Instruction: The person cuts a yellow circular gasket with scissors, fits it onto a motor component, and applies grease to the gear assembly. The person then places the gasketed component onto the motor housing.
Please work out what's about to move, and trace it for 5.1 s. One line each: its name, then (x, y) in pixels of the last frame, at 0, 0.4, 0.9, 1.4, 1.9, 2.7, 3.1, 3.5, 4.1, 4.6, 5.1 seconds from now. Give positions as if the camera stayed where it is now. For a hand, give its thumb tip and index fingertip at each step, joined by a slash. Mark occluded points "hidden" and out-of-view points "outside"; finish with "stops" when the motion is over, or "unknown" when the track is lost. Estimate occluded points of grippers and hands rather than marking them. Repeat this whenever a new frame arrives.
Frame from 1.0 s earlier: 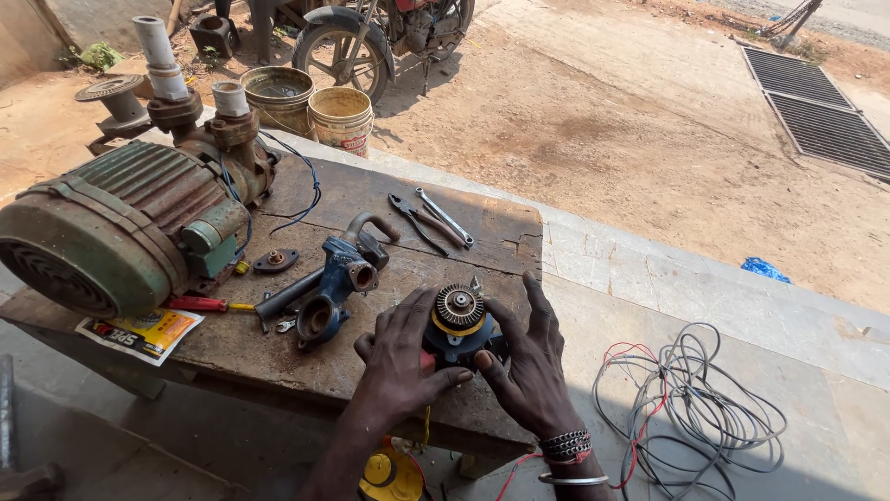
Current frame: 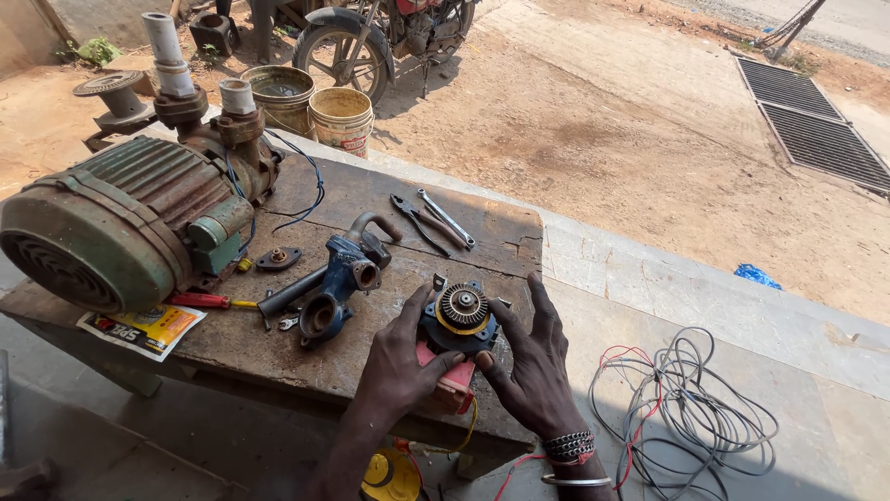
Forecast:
left hand: (463, 357)/(428, 284) (468, 362)/(416, 291) (458, 363)/(411, 298) (453, 365)/(409, 303) (469, 349)/(426, 280) (443, 347)/(416, 268) (462, 352)/(412, 277) (471, 353)/(438, 271) (472, 354)/(445, 284) (478, 352)/(442, 286) (484, 349)/(441, 288)
right hand: (476, 356)/(492, 303) (474, 359)/(491, 303) (464, 369)/(490, 309) (486, 347)/(499, 308) (494, 348)/(494, 290) (511, 402)/(496, 325) (510, 379)/(501, 306) (471, 369)/(490, 299) (461, 390)/(495, 305) (486, 356)/(491, 303) (459, 390)/(494, 313)

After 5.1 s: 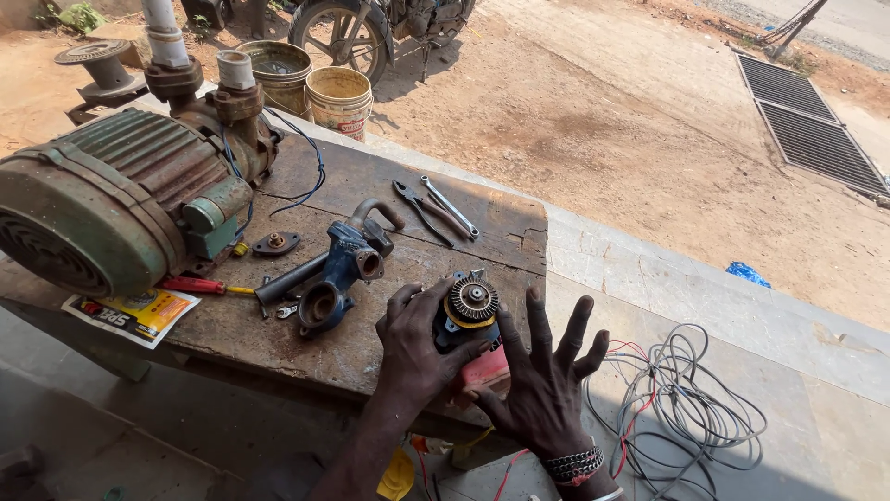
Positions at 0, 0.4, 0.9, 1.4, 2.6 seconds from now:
left hand: (491, 344)/(447, 280) (488, 350)/(443, 286) (491, 349)/(443, 290) (478, 364)/(440, 299) (456, 356)/(445, 306)
right hand: (466, 386)/(503, 307) (534, 347)/(508, 304) (468, 365)/(505, 308) (494, 368)/(504, 312) (454, 386)/(475, 332)

